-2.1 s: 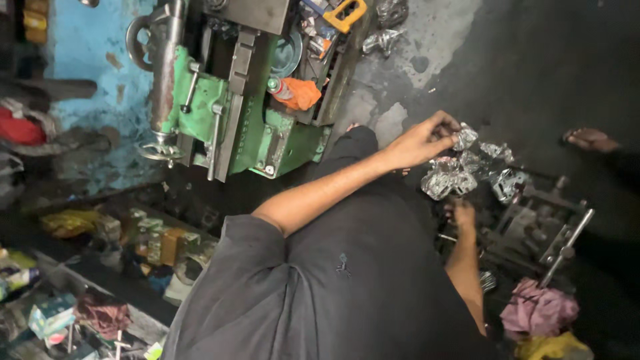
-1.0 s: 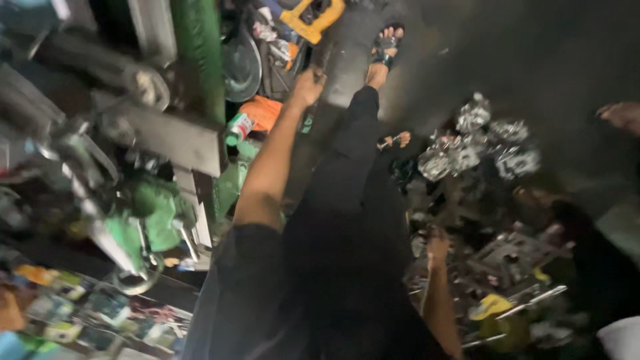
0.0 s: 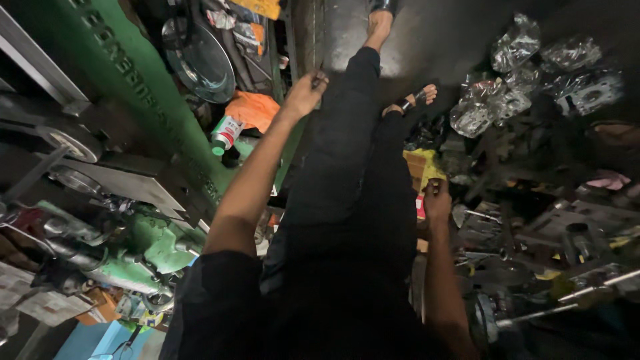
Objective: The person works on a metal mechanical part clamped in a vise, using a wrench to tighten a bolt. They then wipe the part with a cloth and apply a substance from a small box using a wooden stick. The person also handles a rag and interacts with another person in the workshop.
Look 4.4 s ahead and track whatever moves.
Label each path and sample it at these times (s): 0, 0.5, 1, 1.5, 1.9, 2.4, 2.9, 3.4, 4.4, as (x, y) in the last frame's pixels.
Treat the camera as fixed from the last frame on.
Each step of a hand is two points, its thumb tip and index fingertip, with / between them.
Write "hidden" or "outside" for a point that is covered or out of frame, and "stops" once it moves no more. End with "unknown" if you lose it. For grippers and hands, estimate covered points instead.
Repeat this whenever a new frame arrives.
left hand: (333, 75)/(329, 71) (332, 94)/(326, 92) (318, 120)/(313, 107) (262, 175)/(249, 160) (161, 147)/(149, 121) unknown
right hand: (428, 172)/(430, 168) (431, 175)/(434, 172) (484, 146)/(485, 138) (458, 172)/(465, 162) (449, 98)/(453, 91) outside unknown

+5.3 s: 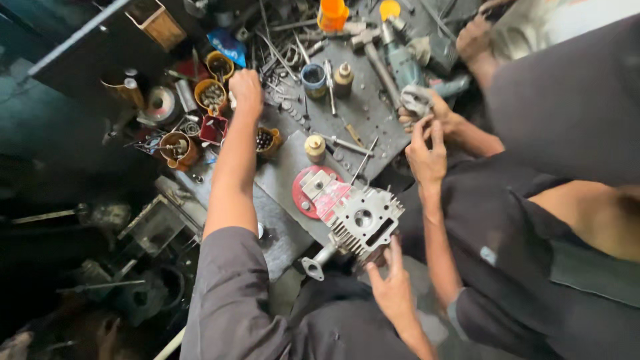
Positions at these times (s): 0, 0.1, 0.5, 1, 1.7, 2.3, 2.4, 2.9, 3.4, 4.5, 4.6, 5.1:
flat metal file with dark handle: hidden hidden hidden (335, 336) outside outside outside outside outside outside outside outside
left hand: (252, 70)/(254, 73) (253, 72)/(256, 77) (241, 67)/(223, 74) (370, 320)/(375, 302) outside outside outside outside outside outside outside outside
right hand: (371, 264)/(394, 236) (375, 266)/(395, 240) (391, 283)/(391, 259) outside outside outside outside outside outside outside outside outside

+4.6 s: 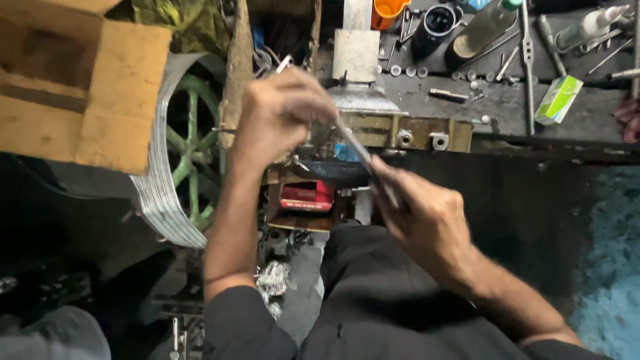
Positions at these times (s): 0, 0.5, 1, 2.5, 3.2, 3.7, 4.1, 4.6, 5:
flat metal file with dark handle: (360, 151) (361, 155) (373, 136) (372, 177) (370, 172) (378, 178) (374, 171) (376, 177) (375, 168)
left hand: (319, 104)/(331, 106) (325, 103)/(330, 103) (334, 90)/(340, 88) (335, 139)/(343, 133) (346, 111)/(348, 108) (345, 136)/(351, 132) (344, 113)/(349, 116) (347, 128)/(356, 124) (342, 110)/(351, 112)
right hand: (375, 190)/(373, 160) (371, 185)/(370, 154) (387, 178)/(388, 146) (390, 221)/(389, 189) (377, 187)/(373, 155) (397, 217)/(400, 183) (379, 191)/(381, 161) (393, 215)/(394, 179) (384, 206)/(385, 170)

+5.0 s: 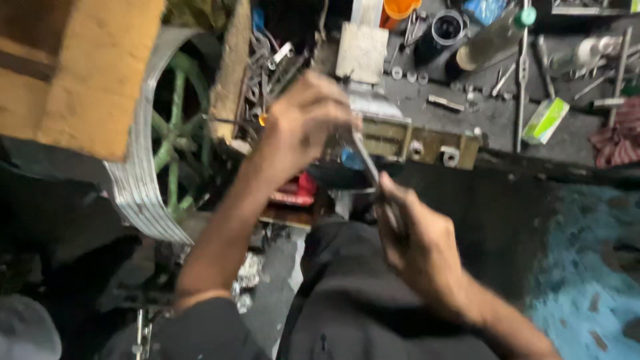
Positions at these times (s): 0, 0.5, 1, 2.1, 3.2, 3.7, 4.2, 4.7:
flat metal file with dark handle: (371, 170) (376, 144) (377, 172) (372, 179) (367, 149) (366, 143) (363, 145) (353, 177)
left hand: (341, 106)/(351, 109) (348, 90)/(363, 90) (341, 99)/(356, 105) (337, 122)/(347, 120) (349, 98)/(356, 97) (340, 95)/(351, 92) (335, 96)/(341, 96) (317, 122)/(324, 121)
right hand: (377, 208)/(381, 173) (386, 194)/(394, 159) (382, 201)/(387, 168) (380, 217)/(384, 184) (379, 190)/(386, 164) (377, 186)/(382, 155) (381, 189)/(382, 159) (369, 216)/(370, 186)

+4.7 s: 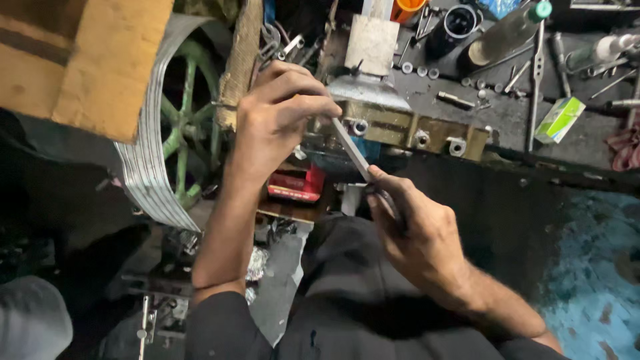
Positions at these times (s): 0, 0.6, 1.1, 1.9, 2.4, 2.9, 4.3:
flat metal file with dark handle: (359, 162) (383, 165) (374, 139) (377, 136) (376, 157) (370, 168) (633, 131)
left hand: (326, 107)/(333, 104) (364, 104)/(365, 106) (350, 86)/(357, 89) (352, 87)/(360, 87) (344, 99)/(353, 100) (352, 102)/(355, 107) (398, 151)/(390, 134)
right hand: (374, 202)/(376, 171) (386, 187)/(391, 154) (384, 178)/(389, 146) (387, 175)/(392, 144) (382, 187)/(388, 157) (376, 195)/(380, 164) (636, 148)/outside

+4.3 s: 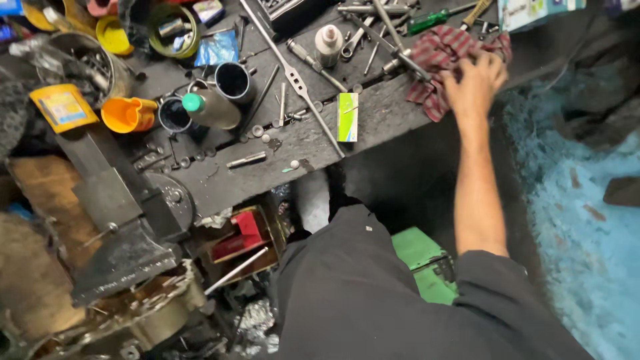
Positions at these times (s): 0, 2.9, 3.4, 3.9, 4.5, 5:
flat metal file with dark handle: (418, 68) (327, 203) (327, 203) hidden hidden hidden
red striped rag: (447, 66) (122, 236) (139, 287) (187, 318) (209, 323) (236, 280)
green-handled screwdriver: (445, 14) (384, 321) (320, 331) (215, 356) outside outside
left hand: (100, 349)/(65, 356) outside outside outside outside outside
right hand: (447, 67)/(462, 58) (364, 339)/(367, 323) (323, 355)/(307, 335) outside/(196, 352) outside outside

